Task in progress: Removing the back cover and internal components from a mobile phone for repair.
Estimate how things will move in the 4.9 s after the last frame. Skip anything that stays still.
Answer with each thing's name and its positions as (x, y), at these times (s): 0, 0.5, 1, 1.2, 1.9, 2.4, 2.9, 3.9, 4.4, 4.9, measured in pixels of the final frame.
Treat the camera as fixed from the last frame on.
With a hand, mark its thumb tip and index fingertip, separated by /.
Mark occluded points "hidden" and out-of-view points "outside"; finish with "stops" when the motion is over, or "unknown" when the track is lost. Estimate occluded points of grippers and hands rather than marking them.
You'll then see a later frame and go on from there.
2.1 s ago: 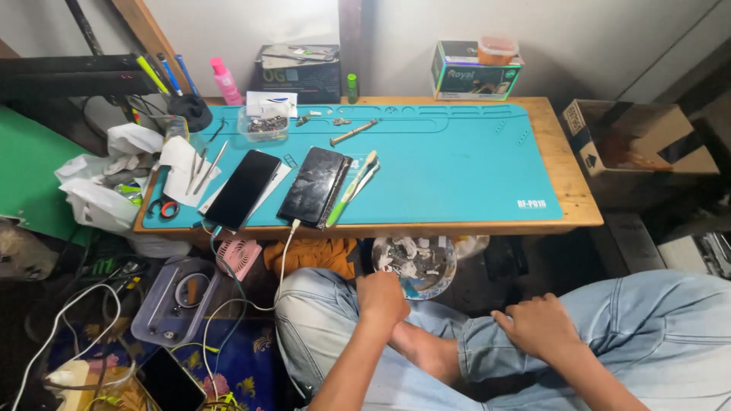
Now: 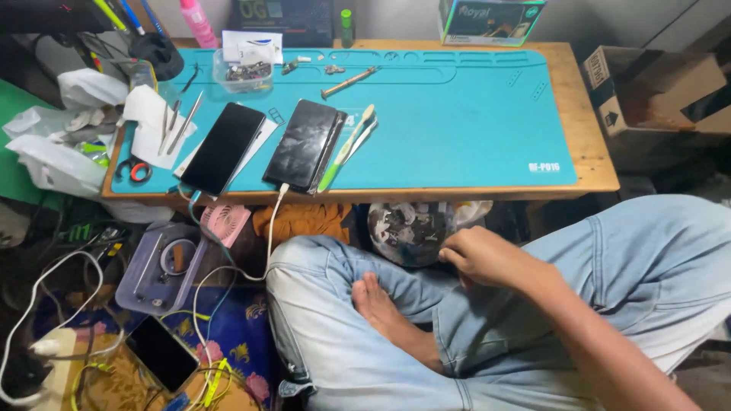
disassembled phone with exposed circuit board: hidden hidden hidden hidden hidden hidden (478, 233) (476, 269) (455, 277) (436, 283)
right hand: (441, 253)/(443, 265) (440, 238)/(443, 227) (458, 241)/(448, 243) (523, 243)/(519, 238) (595, 218)/(591, 216) (590, 218)/(588, 218) (587, 219)/(587, 220) (506, 244)/(482, 240) (503, 238)/(512, 228) (513, 229)/(512, 234)

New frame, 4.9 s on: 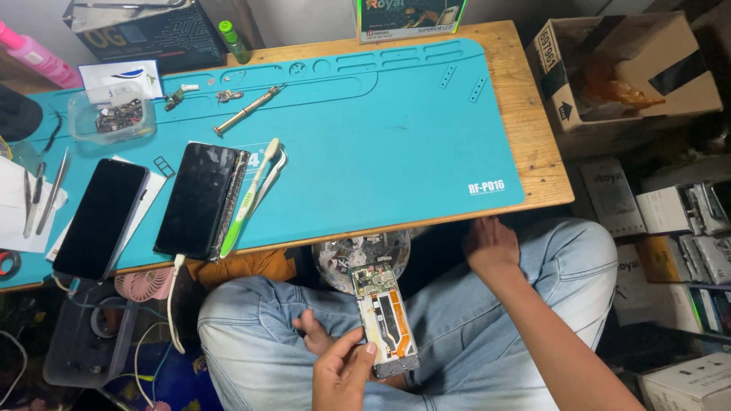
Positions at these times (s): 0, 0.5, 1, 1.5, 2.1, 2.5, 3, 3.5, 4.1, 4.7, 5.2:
disassembled phone with exposed circuit board: (385, 320) (383, 323) (396, 302) (450, 240) hidden hidden hidden hidden hidden hidden hidden
smartphone with blue back: hidden hidden (472, 267) (592, 296) (582, 291) (524, 280) (436, 325) (404, 347) (421, 394) outside (383, 380)
black phone case with printed back: hidden hidden (473, 267) (598, 296) (592, 290) (531, 279) (434, 329) (395, 354) (413, 402) outside (406, 313)
left hand: (373, 346)/(370, 326) (372, 350)/(367, 329) (383, 317)/(378, 305) (446, 240)/(435, 234) (474, 234)/(466, 227) (457, 244)/(484, 251) (373, 301)/(378, 272) (339, 320)/(346, 307) (351, 361)/(373, 346) (366, 368)/(385, 361) (368, 405)/(377, 346)
right hand: (472, 235)/(473, 238) (473, 229)/(473, 235) (488, 266)/(522, 285) (634, 308)/(640, 337) (630, 307)/(627, 327) (568, 304)/(559, 319) (465, 290)/(395, 319) (426, 301)/(372, 370) outside/(450, 357) outside/(442, 386) (427, 297)/(392, 301)

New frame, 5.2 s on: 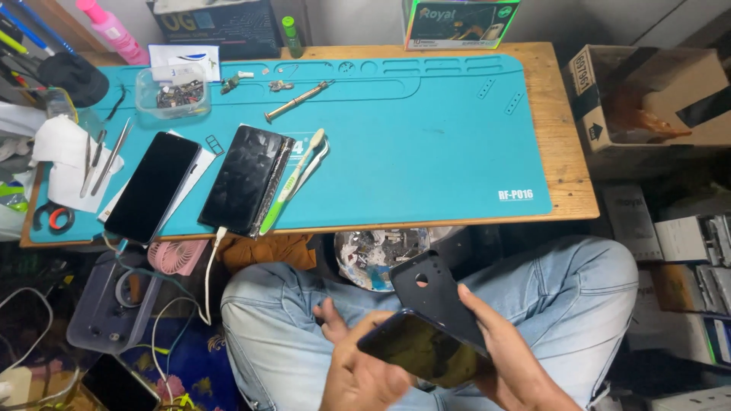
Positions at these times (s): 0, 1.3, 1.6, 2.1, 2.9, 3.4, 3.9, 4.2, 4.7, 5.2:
smartphone with blue back: (420, 348) (397, 300) (426, 273) (420, 331) (437, 282) (437, 287) (439, 287) (441, 288) (420, 271) (428, 267)
black phone case with printed back: (437, 297) (539, 165) stops
left hand: (409, 365)/(411, 320) (385, 299)/(377, 264) (447, 295)/(398, 238) (439, 223)/(404, 165) (463, 343)/(403, 247) (462, 342)/(400, 250) (466, 341)/(402, 252) (467, 346)/(405, 253) (503, 349)/(480, 250) (515, 353)/(496, 270)
right hand: (457, 285)/(419, 288) (480, 227)/(452, 212) (453, 245)/(403, 239) (440, 279)/(391, 296) (461, 267)/(410, 272) (459, 270)/(411, 278) (465, 270)/(413, 284) (468, 268)/(417, 277) (463, 266)/(437, 302) (472, 252)/(390, 271)

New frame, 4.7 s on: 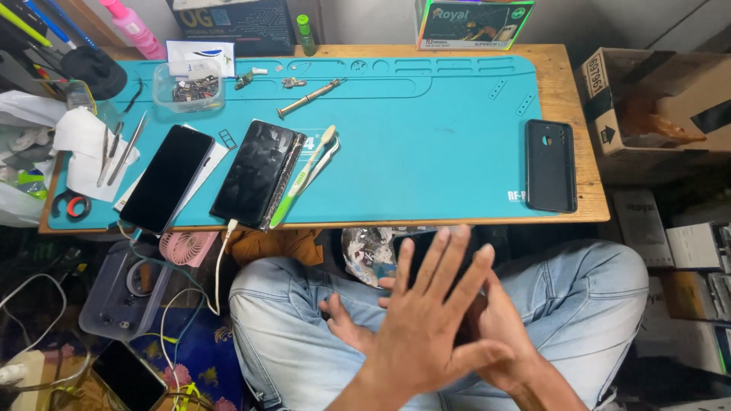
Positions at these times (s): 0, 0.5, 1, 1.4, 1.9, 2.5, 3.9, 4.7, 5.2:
smartphone with blue back: (427, 268) (436, 264) (446, 304) (435, 263) (451, 291) (430, 155) (430, 166) (431, 166) (436, 155)
left hand: (510, 348)/(489, 248) (522, 351)/(505, 268) (409, 223)/(376, 174) (508, 349)/(463, 260) (377, 247)/(369, 204) (340, 274)/(328, 268) (399, 154)/(414, 148) (399, 152)/(417, 154) (430, 164)/(400, 122)
right hand: (470, 264)/(444, 300) (481, 250)/(398, 267) (477, 263)/(403, 291) (474, 245)/(398, 262) (478, 258)/(409, 275) (456, 142)/(405, 144) (453, 152)/(424, 154) (454, 152)/(424, 153) (453, 136)/(417, 135)

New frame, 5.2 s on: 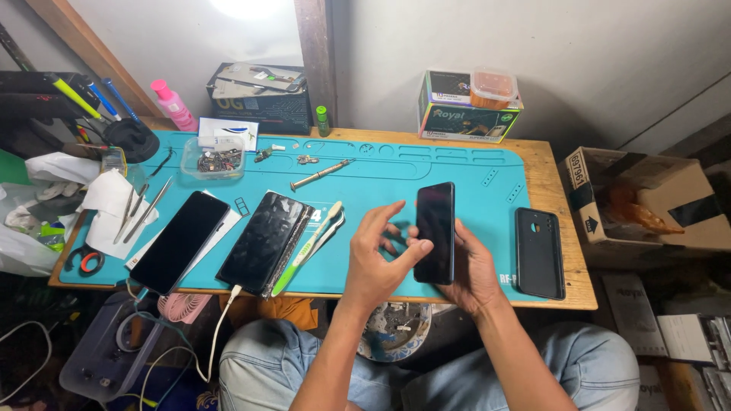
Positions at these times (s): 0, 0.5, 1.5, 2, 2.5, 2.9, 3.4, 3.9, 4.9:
smartphone with blue back: (434, 233) (418, 228) (403, 252) (409, 241) (405, 238) (410, 240) (408, 240) (410, 238) (408, 229)
black phone case with printed back: (539, 253) (539, 253) (539, 253) (539, 253) (539, 253) (542, 254) (594, 227) (571, 169) (559, 173)
left hand: (429, 244)/(402, 203) (397, 226)/(403, 219) (367, 213)/(394, 232) (402, 225)/(407, 224) (387, 224)/(398, 227) (393, 228)/(402, 229) (395, 227)/(401, 229) (400, 224)/(402, 228) (391, 221)/(402, 222)
right hand: (450, 218)/(417, 213) (439, 231)/(433, 204) (419, 247)/(405, 220) (425, 237)/(413, 211) (443, 254)/(446, 224) (505, 276)/(547, 249) (617, 245)/(607, 237) (599, 181)/(580, 177) (395, 259)/(426, 215)

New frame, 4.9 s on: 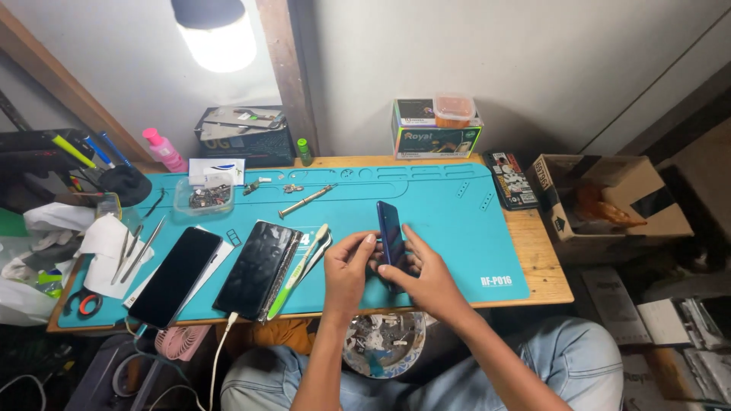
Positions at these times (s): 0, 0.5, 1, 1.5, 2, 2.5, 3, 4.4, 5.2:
smartphone with blue back: (391, 242) (460, 256) (584, 251) (613, 228) (496, 176) (424, 105) (424, 147) (405, 227) (436, 243)
left hand: (374, 236)/(384, 235) (393, 237)/(395, 251) (389, 238)/(388, 245) (389, 233)/(389, 250) (389, 227)/(379, 242) (416, 204)/(404, 210) (417, 206)/(421, 214) (265, 183)/(271, 180) (257, 194)/(270, 188)
right hand: (382, 271)/(408, 228) (454, 272)/(459, 240) (571, 266)/(567, 238) (592, 241)/(589, 224) (491, 192)/(482, 173) (398, 102)/(413, 111) (408, 164)/(427, 135) (401, 211)/(421, 211) (431, 232)/(418, 221)

